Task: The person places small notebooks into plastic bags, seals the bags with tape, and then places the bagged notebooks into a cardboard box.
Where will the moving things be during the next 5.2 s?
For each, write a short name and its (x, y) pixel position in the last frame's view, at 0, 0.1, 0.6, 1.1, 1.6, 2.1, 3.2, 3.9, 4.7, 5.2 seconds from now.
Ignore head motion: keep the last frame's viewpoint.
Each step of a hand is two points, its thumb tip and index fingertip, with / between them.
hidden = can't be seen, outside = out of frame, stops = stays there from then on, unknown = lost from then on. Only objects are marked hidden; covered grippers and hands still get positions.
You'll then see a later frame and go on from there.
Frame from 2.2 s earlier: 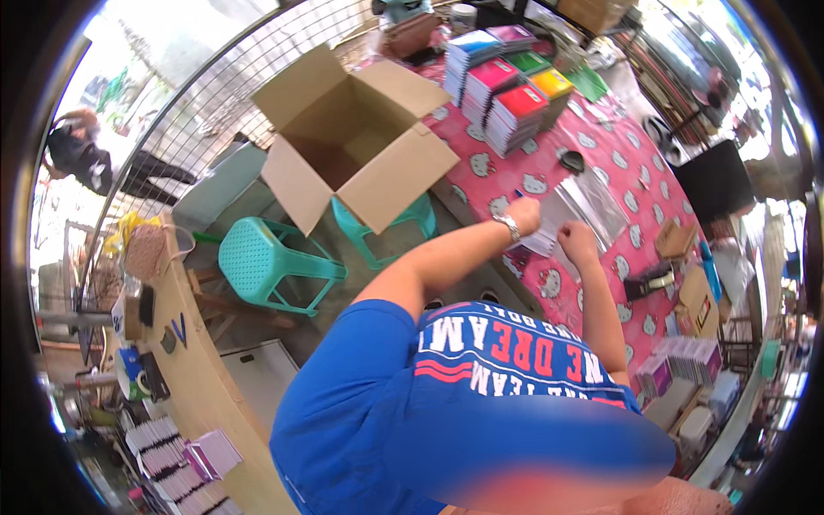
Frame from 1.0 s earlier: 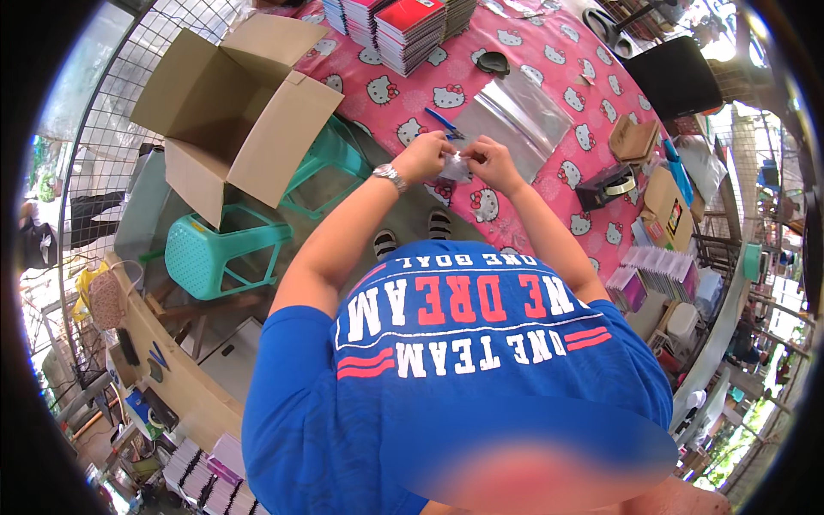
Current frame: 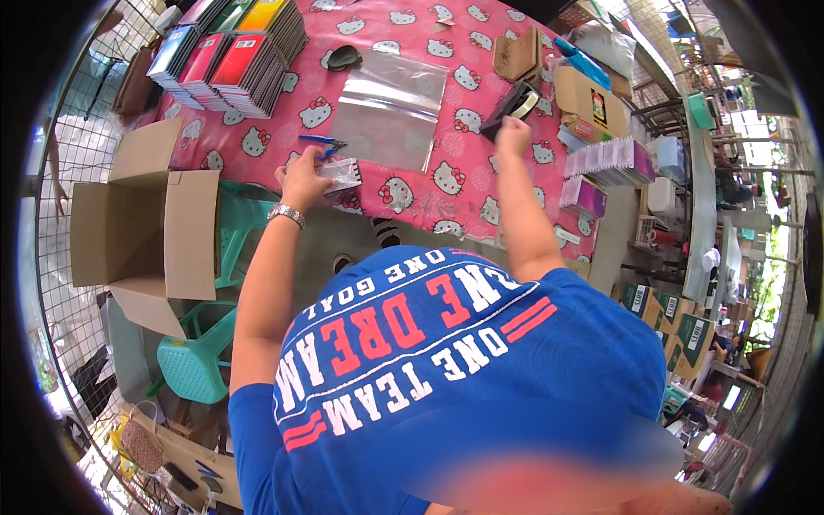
plastic-wrapped notebook bundle: (340, 179) (330, 189) (346, 189) (342, 185) (348, 184) (542, 173) (573, 189) (582, 195) hidden hidden
left hand: (326, 186)/(319, 174) (323, 187)/(318, 171) (332, 181)/(337, 172) (334, 177)/(329, 156) (328, 187)/(335, 173) (356, 208)/(360, 195) (339, 236)/(340, 231) (333, 235)/(334, 230) (407, 488)/(464, 474) (179, 186)/(190, 147)
right hand: (490, 112)/(488, 116) (507, 120)/(503, 126) (502, 141)/(497, 142) (338, 174)/(346, 159) (359, 192)/(357, 167) (559, 175)/(570, 183) (603, 200)/(588, 202) (589, 192)/(581, 199) (321, 45)/(316, 45) outside

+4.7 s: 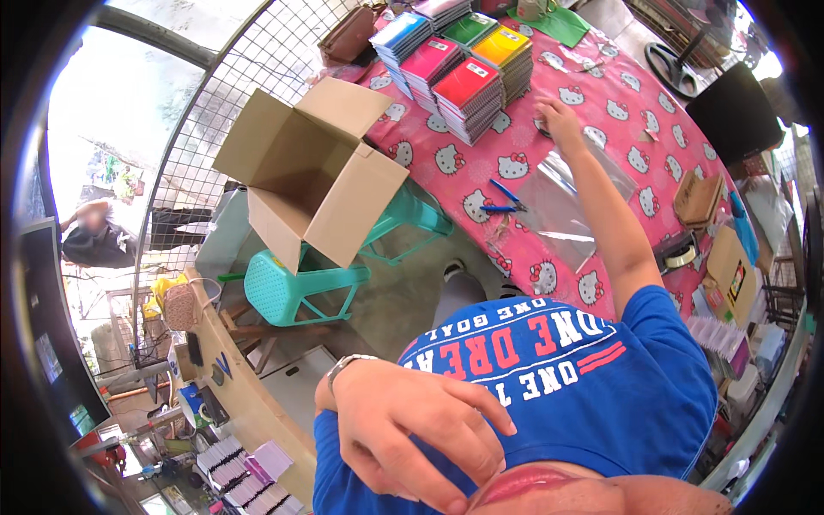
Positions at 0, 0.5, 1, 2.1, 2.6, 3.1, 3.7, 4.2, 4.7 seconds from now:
stack of assorted spiral notebooks: hidden hidden outside (414, 97) (404, 109) (419, 143) (406, 142) (340, 155) (322, 151)
open cardboard box: (309, 167) (309, 167) (309, 167) (309, 167) (309, 167) (309, 167) (309, 167) (309, 167) (347, 169)
left hand: (414, 491)/(457, 504) (382, 183)/(405, 158) (371, 92)/(374, 84) (406, 91)/(411, 89) (383, 107)/(403, 104) (417, 141)/(416, 130) (393, 140)/(406, 132) (331, 156)/(342, 146) (314, 156)/(322, 145)
right hand: (541, 103)/(536, 100) (469, 1)/(481, 6) outside (482, 46)/(511, 39) (442, 41)/(457, 16) (521, 99)/(543, 100) (459, 60)/(475, 48) (372, 101)/(368, 75) (371, 119)/(366, 106)

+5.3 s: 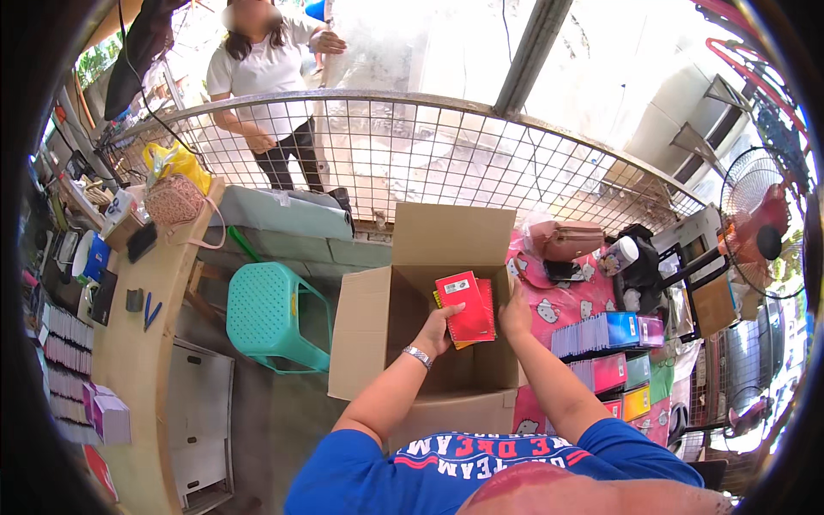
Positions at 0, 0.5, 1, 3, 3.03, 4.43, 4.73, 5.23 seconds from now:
stack of assorted spiral notebooks: (465, 309) (485, 321) (491, 318) (500, 426) (501, 427) (483, 434) stops
left hand: (462, 303)/(468, 298) (480, 316)/(489, 311) (492, 329)/(491, 307) (487, 407)/(516, 417) (487, 410)/(515, 419) (486, 416)/(487, 409) (487, 410)/(489, 402) (490, 430)/(484, 407)
right hand: (504, 301)/(515, 283) (517, 307)/(497, 298) (519, 329)/(501, 318) (539, 392)/(481, 380) (539, 395)/(482, 378) (484, 444)/(484, 420) (483, 441)/(485, 420) (477, 436)/(477, 419)

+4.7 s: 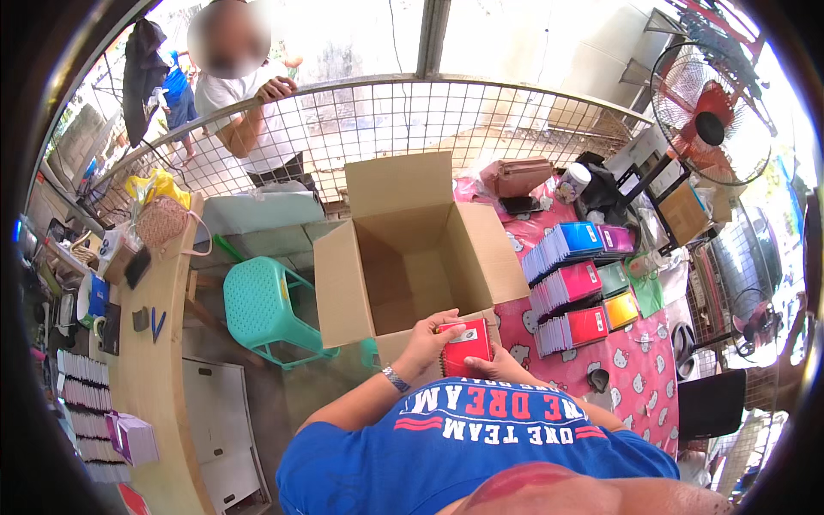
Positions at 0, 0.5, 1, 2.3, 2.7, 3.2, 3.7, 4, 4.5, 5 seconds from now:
stack of assorted spiral notebooks: (466, 348) (462, 351) (465, 346) (455, 342) (451, 345) (452, 340) (419, 290) (424, 296) stops
left hand: (460, 327)/(462, 322) (469, 347)/(460, 330) (467, 345)/(463, 326) (443, 331)/(451, 328) (444, 338)/(451, 334) (449, 329)/(450, 326) (409, 276)/(423, 280) (413, 280)/(427, 285) stops
right hand: (465, 358)/(466, 343) (459, 357)/(459, 346) (458, 359)/(454, 342) (460, 341)/(462, 327) (453, 347)/(466, 331) (453, 345)/(464, 325) (467, 286)/(485, 259) (475, 295)/(485, 265) (456, 321)/(459, 291) (453, 348)/(462, 335)

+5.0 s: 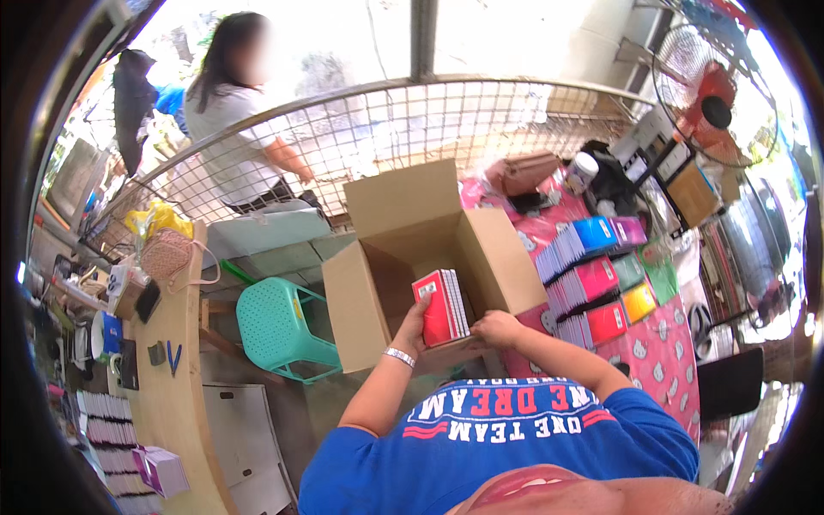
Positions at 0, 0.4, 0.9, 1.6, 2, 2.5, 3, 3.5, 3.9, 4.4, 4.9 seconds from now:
stack of assorted spiral notebooks: (440, 306) (460, 287) (468, 298) (469, 295) (470, 297) (469, 297) (477, 300) (487, 300) (513, 328) (553, 383) (542, 378)
left hand: (425, 291)/(442, 296) (435, 273)/(456, 274) (444, 280)/(462, 283) (449, 281)/(460, 280) (454, 281)/(463, 281) (445, 280)/(461, 279) (449, 275)/(467, 281) (469, 289)/(475, 287) (466, 281)/(491, 301) (541, 394)/(553, 369) (523, 389)/(548, 363)
right hand: (471, 352)/(480, 337) (471, 348)/(476, 332) (651, 260)/(650, 259) (616, 323)/(624, 329) (616, 314)/(638, 319) (615, 277)/(630, 287) (578, 278)/(576, 272) (582, 239)/(591, 231) (528, 290)/(518, 281) (532, 400)/(564, 382) (527, 391)/(562, 378)

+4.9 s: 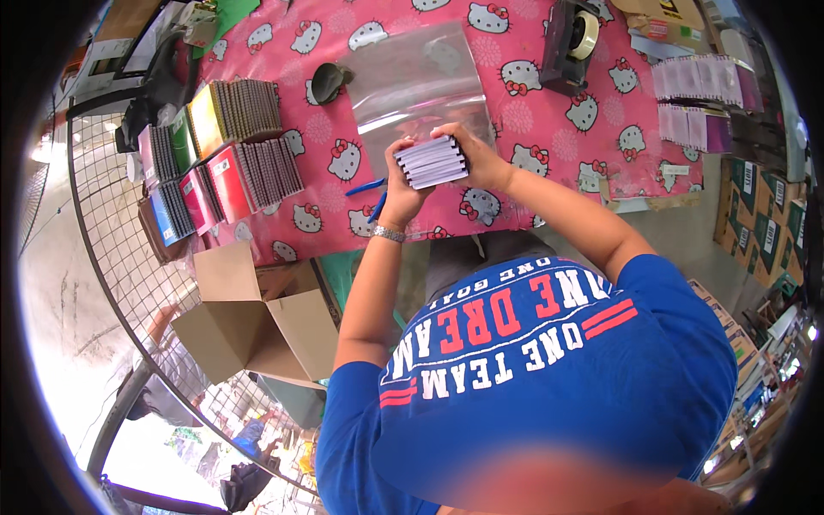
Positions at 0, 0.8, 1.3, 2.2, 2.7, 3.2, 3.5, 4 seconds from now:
stack of assorted spiral notebooks: (431, 162) (440, 153) (426, 109) (424, 105) (431, 102) stops
clear plastic sheet: (418, 93) (418, 93) (418, 93) (438, 128) (434, 140) (425, 142) (428, 132) (454, 115)
blue-handled pliers: (373, 194) (373, 194) (373, 194) (373, 194) (394, 193) (390, 198) (389, 192) (388, 179)
left hand: (442, 180)/(412, 142) (434, 179)/(426, 140) (401, 105)/(388, 93) (391, 110)/(370, 100) (395, 206)/(379, 182) (400, 209)/(385, 184) (410, 171)/(405, 145) (393, 133)/(389, 117)
right hand: (446, 177)/(439, 132) (452, 178)/(452, 127) (444, 92)/(461, 109) (474, 102)/(473, 98) (427, 186)/(433, 182) (422, 171)/(426, 168) (428, 173)/(429, 164) (479, 86)/(474, 76)

